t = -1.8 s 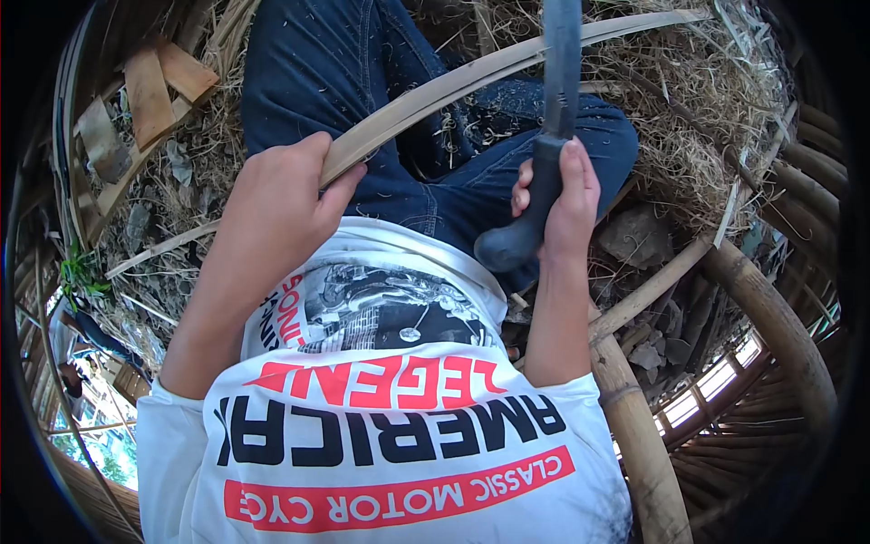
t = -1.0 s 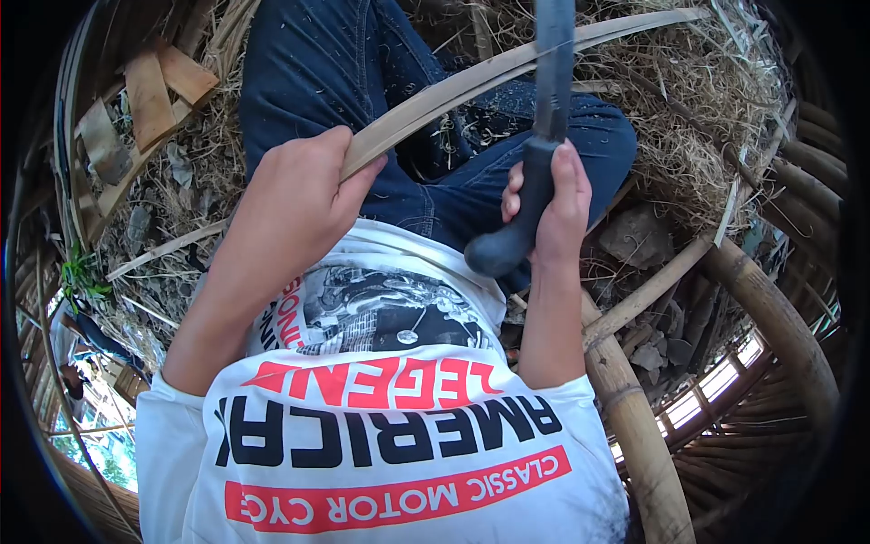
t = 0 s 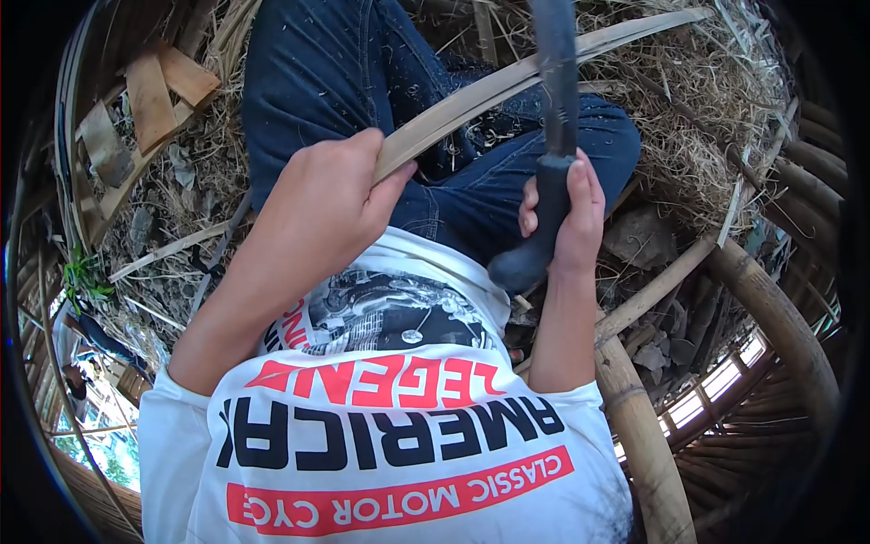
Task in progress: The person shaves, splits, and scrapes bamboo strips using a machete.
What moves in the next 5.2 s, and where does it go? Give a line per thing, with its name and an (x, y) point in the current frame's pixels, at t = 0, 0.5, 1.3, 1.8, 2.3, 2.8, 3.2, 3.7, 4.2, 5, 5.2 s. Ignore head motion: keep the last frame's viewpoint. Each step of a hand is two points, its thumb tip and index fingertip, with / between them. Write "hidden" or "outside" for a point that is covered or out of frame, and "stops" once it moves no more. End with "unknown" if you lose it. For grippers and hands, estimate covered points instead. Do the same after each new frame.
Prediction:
machete with black handle: (559, 88) (532, 92) (518, 97) (514, 101) (505, 115) (517, 121) (553, 108) (514, 130) (542, 115) (456, 132) (588, 108)
long flat bamboo strip: (492, 90) (487, 88) (480, 94) (471, 95) (461, 89) (469, 88) (472, 80) (454, 82) (476, 86) (484, 120) (479, 126)
left hand: (399, 165)/(368, 172) (400, 159)/(367, 165) (404, 185)/(374, 166) (401, 179)/(373, 161) (395, 169)/(369, 154) (396, 174)/(370, 154) (395, 168)/(368, 148) (392, 165)/(363, 146) (404, 185)/(374, 159) (381, 205)/(363, 197) (375, 211)/(351, 208)
right hand: (571, 163)/(541, 157) (558, 167)/(532, 156) (544, 160)/(515, 155) (537, 172)/(515, 161) (540, 187)/(517, 166) (543, 191)/(519, 178) (553, 189)/(527, 182) (541, 202)/(518, 188) (514, 210)/(557, 167) (513, 230)/(532, 200) (582, 197)/(604, 177)

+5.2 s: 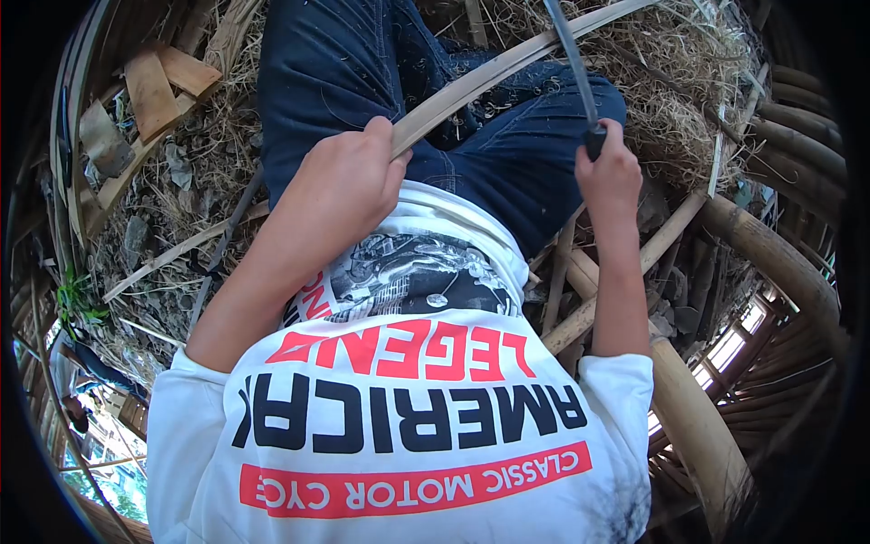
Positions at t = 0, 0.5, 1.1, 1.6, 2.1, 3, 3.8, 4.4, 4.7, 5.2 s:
machete with black handle: (578, 68) (449, 87) (537, 76) (639, 50) (593, 42) (401, 114) (535, 74) (603, 57) (392, 109) (396, 109)
long flat bamboo strip: (496, 71) (483, 66) (469, 71) (450, 79) (448, 74) (462, 87) (443, 88) (456, 79) (472, 74) (464, 77)
left hand: (405, 151)/(379, 153) (403, 148)/(374, 158) (389, 153)/(360, 162) (350, 181)/(325, 199) (359, 187)/(334, 222) (395, 185)/(383, 205) (376, 185)/(361, 214) (370, 188)/(356, 218) (389, 186)/(370, 220) (384, 182)/(366, 218)
right hand: (582, 147)/(600, 126) (498, 158)/(507, 128) (568, 143)/(582, 119) (639, 96)/(650, 89) (583, 87)/(598, 80) (495, 182)/(501, 149) (565, 138)/(580, 124) (594, 115)/(602, 109) (472, 173)/(486, 150) (480, 160)/(495, 145)

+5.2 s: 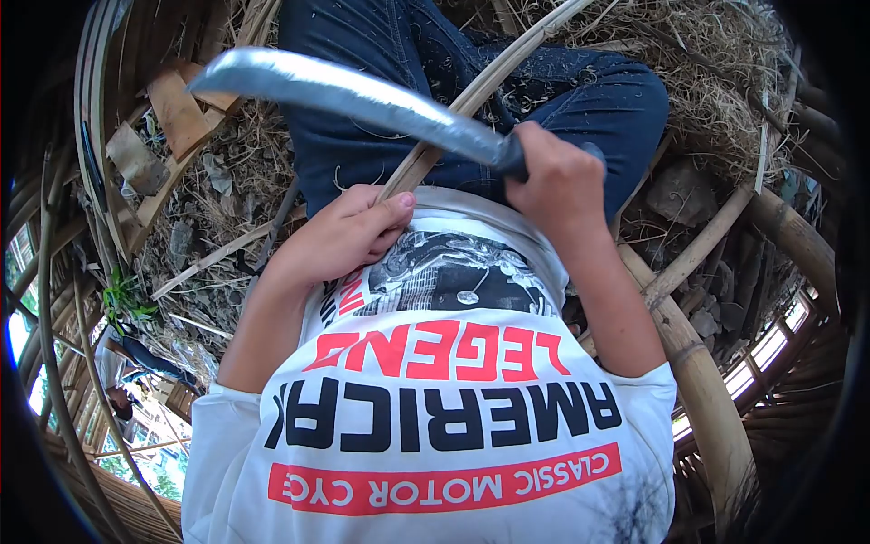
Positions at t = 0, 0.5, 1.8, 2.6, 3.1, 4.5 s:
machete with black handle: (421, 117) (613, 34) (476, 12) (487, 60) (493, 82) (613, 27)
long flat bamboo strip: (487, 82) (475, 87) (533, 21) (534, 33) (538, 29) outside
left hand: (412, 199)/(397, 236) (404, 204)/(386, 241) (369, 188)/(336, 238) (355, 207)/(323, 259) (354, 211)/(319, 263) (323, 213)/(328, 265)
right hand: (513, 165)/(527, 150) (631, 88)/(644, 88) (543, 96)/(564, 82) (564, 140)/(584, 128) (575, 171)/(590, 159) (624, 138)/(631, 138)

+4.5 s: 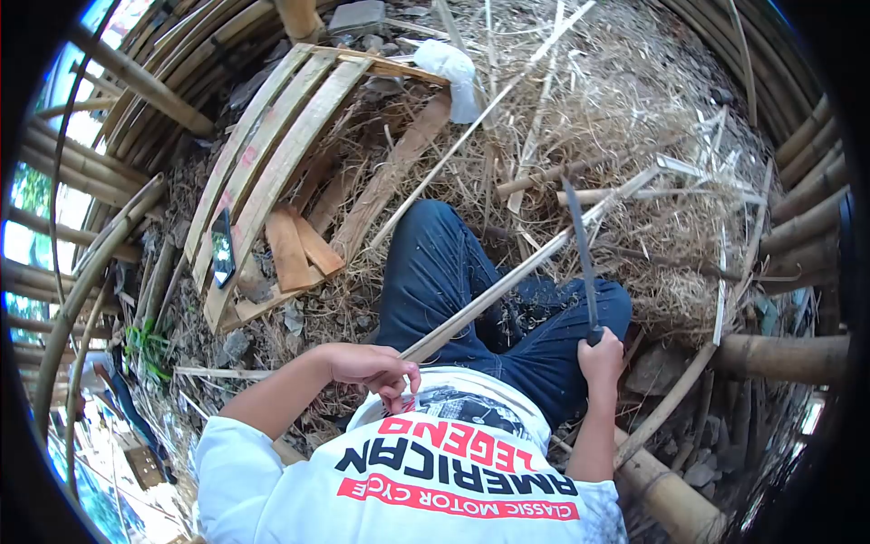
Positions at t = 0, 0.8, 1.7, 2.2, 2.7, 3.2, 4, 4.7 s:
machete with black handle: (586, 265) (529, 270) (601, 237) (533, 271) (447, 305) (545, 245) (554, 233) (553, 256)
long flat bamboo strip: (523, 269) (559, 258) (570, 256) (565, 241) (547, 255) (556, 247) (552, 251) (551, 256)
left hand: (416, 365)/(408, 393) (433, 354)/(421, 376) (431, 365)/(422, 385) (437, 343)/(425, 346) (441, 355)/(421, 352) (433, 349)/(420, 363) (428, 352)/(415, 366) (423, 355)/(412, 369)
right hand: (589, 338)/(595, 338) (563, 327)/(578, 323) (607, 291)/(617, 291) (546, 336)/(560, 335) (488, 355)/(504, 348) (562, 302)/(572, 299) (571, 292)/(582, 291) (582, 307)/(590, 304)

